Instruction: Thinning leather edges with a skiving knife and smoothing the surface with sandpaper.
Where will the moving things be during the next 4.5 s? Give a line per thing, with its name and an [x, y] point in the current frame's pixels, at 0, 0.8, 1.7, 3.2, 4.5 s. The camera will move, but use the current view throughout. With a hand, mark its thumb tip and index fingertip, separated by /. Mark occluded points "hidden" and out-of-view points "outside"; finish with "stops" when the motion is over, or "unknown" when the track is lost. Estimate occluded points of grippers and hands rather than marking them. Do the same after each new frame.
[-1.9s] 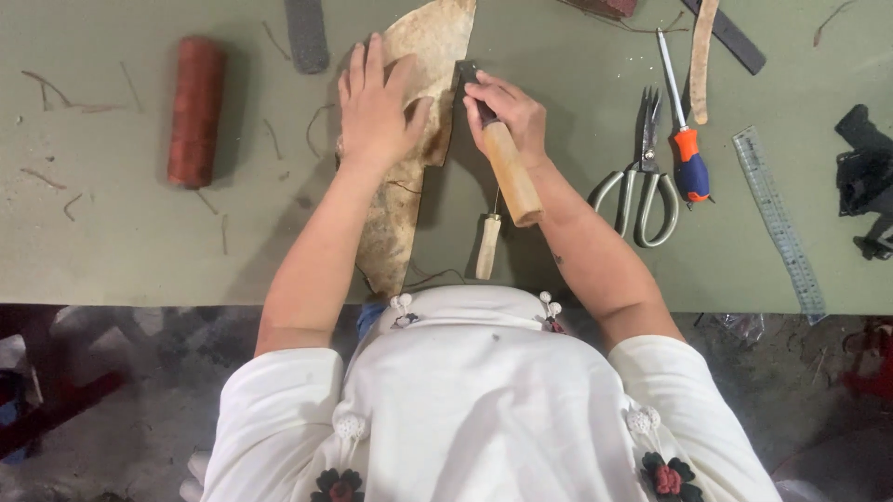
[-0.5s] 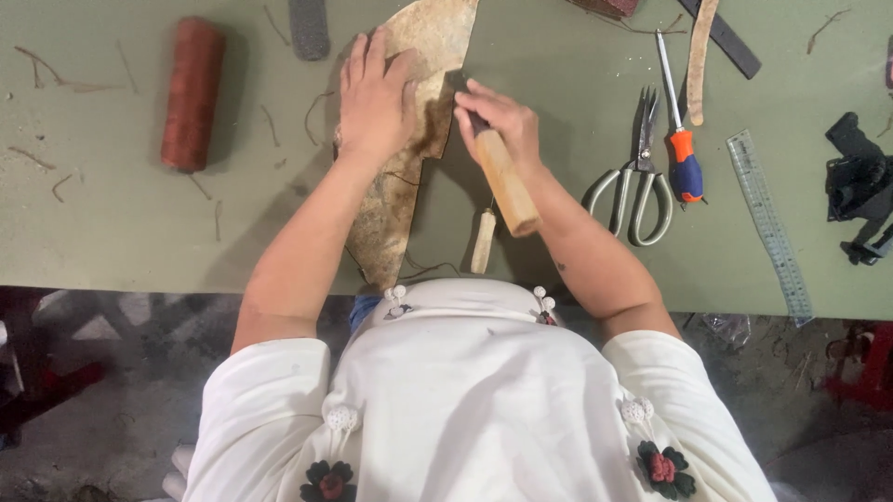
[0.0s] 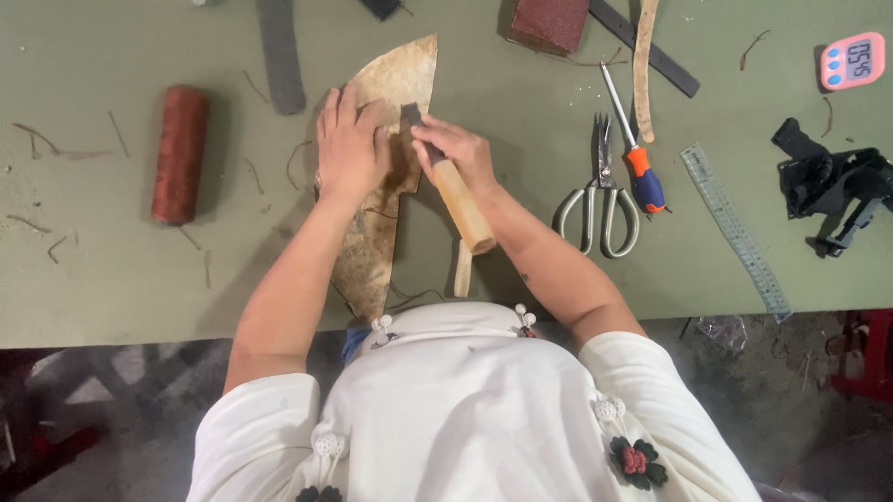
wooden-handled skiving knife: [446, 174] [450, 200] [454, 208] [455, 152] [448, 134]
right hand: [418, 143]/[413, 135] [417, 175]/[414, 168] [422, 178]/[417, 171] [418, 132]/[412, 126] [407, 114]/[403, 108]

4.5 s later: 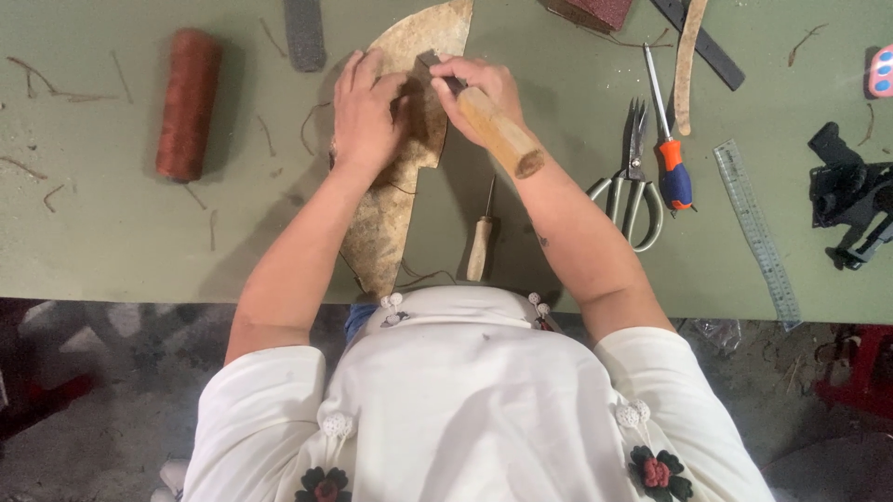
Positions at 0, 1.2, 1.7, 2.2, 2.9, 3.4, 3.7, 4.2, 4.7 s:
wooden-handled skiving knife: [476, 107] [462, 85] [464, 100] [466, 121] [451, 147] [450, 143] [457, 191] stops
left hand: [406, 96]/[406, 78] [398, 107]/[402, 79] [388, 91]/[404, 75] [379, 77]/[378, 61] [382, 81]/[383, 67] [383, 82]/[383, 71] [384, 80]/[384, 68] [362, 69]/[368, 59] [326, 58]/[333, 49]
right hand: [434, 82]/[430, 74] [424, 62]/[419, 63] [435, 75]/[421, 66] [428, 92]/[423, 84] [416, 117]/[409, 107] [415, 115]/[407, 103] [422, 160]/[418, 151] stops

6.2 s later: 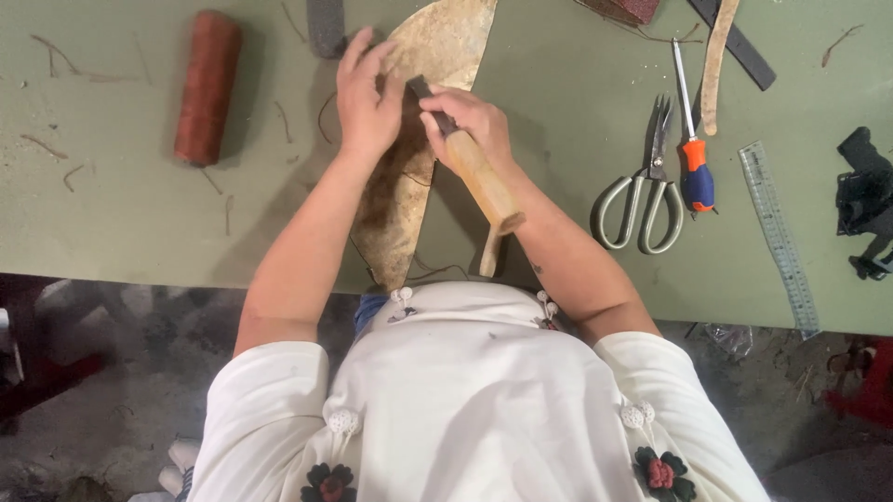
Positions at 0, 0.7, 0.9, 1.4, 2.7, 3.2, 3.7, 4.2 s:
wooden-handled skiving knife: [462, 148] [514, 147] [518, 124] [587, 72] [544, 155] [502, 145] [511, 165] [518, 183]
left hand: [393, 73]/[394, 44] [439, 99]/[421, 48] [441, 96]/[421, 39] [464, 220]/[445, 161] [443, 175]/[429, 116] [431, 135]/[425, 92] [430, 134]/[424, 91] [417, 118]/[389, 76]
right hand: [426, 117]/[420, 107] [479, 113]/[471, 108] [478, 95]/[471, 91] [521, 67]/[513, 69] [488, 125]/[483, 116] [460, 104]/[454, 96] [471, 121]/[468, 113] [492, 140]/[495, 122]

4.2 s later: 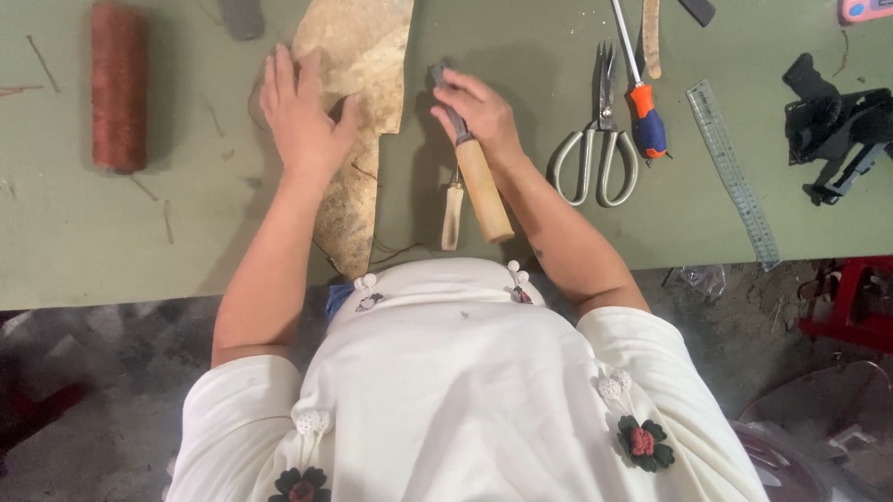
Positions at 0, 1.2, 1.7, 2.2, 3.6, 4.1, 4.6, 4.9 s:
wooden-handled skiving knife: [469, 151] [477, 123] [477, 123] [477, 123] [477, 123] [484, 115] [578, 74] [577, 74]
dark red sandpaper block: hidden hidden hidden hidden [423, 168] [371, 139] [360, 129] [363, 112]
left hand: [354, 94]/[317, 52] [346, 101]/[323, 55] [379, 127]/[323, 55] [377, 125]/[337, 67] [392, 173]/[397, 170] [345, 143]/[349, 142] [340, 140]/[338, 138] [345, 125]/[343, 125]
right hand: [436, 109]/[435, 89] [604, 144]/[628, 121] [590, 117]/[601, 98] outside [482, 172]/[491, 137] [485, 155]/[492, 117] [547, 111]/[568, 74] [427, 208]/[430, 156]

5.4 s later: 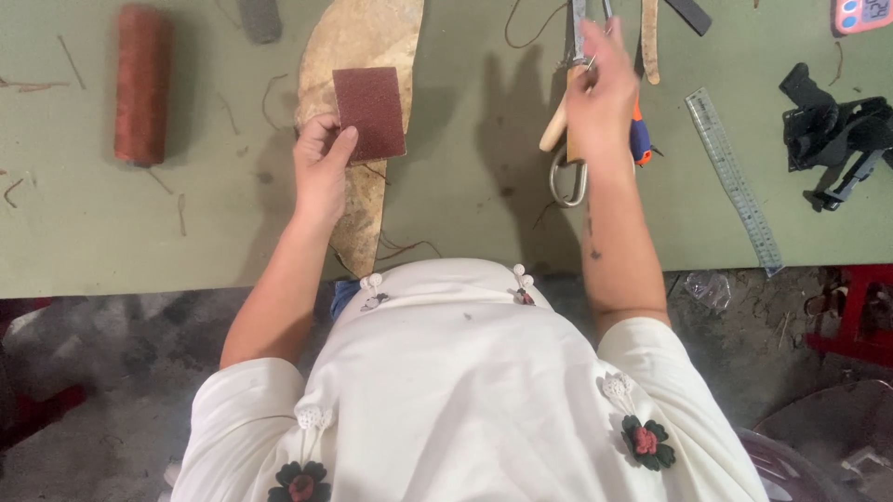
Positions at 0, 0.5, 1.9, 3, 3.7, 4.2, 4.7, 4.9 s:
tan curved leather piece: [354, 117] [354, 117] [354, 117] [375, 112] [404, 117] stops
small wooden-handled awl: [564, 109] [576, 22] stops
dark red sandpaper block: [370, 113] [378, 119] [401, 132] [532, 43] [443, 68] [438, 71] [432, 95] [435, 97]
left hand: [354, 130]/[347, 125] [360, 135]/[356, 128] [376, 145]/[373, 146] [354, 112]/[305, 66] [385, 103]/[359, 62] [384, 103]/[358, 63] stops
right hand: [594, 82]/[578, 28] [469, 94]/[482, 39] [386, 159]/[434, 90] [504, 55]/outside [425, 93]/[425, 47] [426, 100]/[421, 55] [418, 123]/[417, 83] [419, 124]/[415, 80]

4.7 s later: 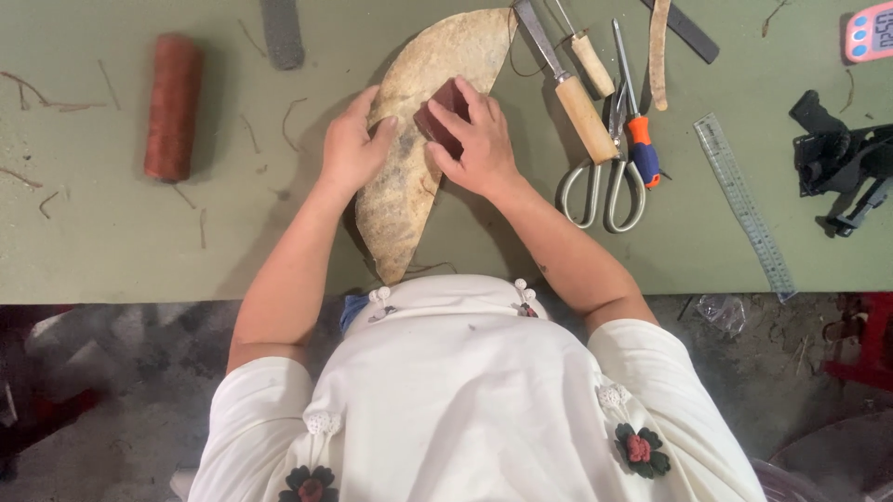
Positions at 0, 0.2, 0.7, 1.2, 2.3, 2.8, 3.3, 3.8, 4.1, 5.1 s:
dark red sandpaper block: [445, 116] [447, 117] [465, 113] [442, 142] [457, 117] [445, 134] [438, 122] [450, 90] [445, 83] [433, 70]
right hand: [431, 142]/[430, 104] [431, 143]/[429, 101] [443, 140]/[444, 102] [428, 173]/[420, 138] [440, 145]/[436, 106] [432, 161]/[424, 121] [423, 151]/[416, 114] [432, 113]/[434, 75] [426, 111]/[426, 74] [419, 94]/[416, 57]

